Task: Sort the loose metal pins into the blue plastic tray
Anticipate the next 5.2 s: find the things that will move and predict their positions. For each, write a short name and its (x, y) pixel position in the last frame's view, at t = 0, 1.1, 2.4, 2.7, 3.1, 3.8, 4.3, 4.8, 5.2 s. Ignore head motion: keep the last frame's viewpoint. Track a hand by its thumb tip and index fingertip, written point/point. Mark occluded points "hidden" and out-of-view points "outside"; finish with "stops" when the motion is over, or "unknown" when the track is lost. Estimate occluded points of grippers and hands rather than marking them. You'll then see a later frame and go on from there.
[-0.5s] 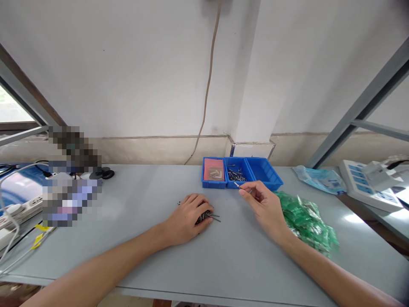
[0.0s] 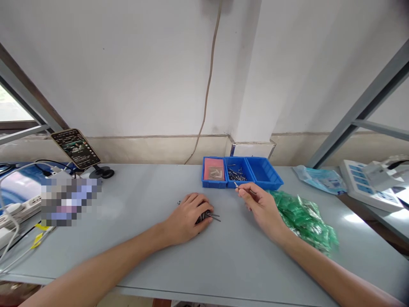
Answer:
thin silver metal pin: (236, 186) (242, 182) (242, 182) (243, 181) (243, 180) (238, 186) (240, 185) (239, 186) (235, 190)
right hand: (241, 189)/(238, 191) (243, 186)/(244, 189) (244, 185)/(244, 190) (247, 183)/(243, 190) (247, 183)/(245, 189) (241, 189)/(244, 193) (244, 186)/(242, 193) (243, 186)/(242, 194) (238, 191)/(240, 195)

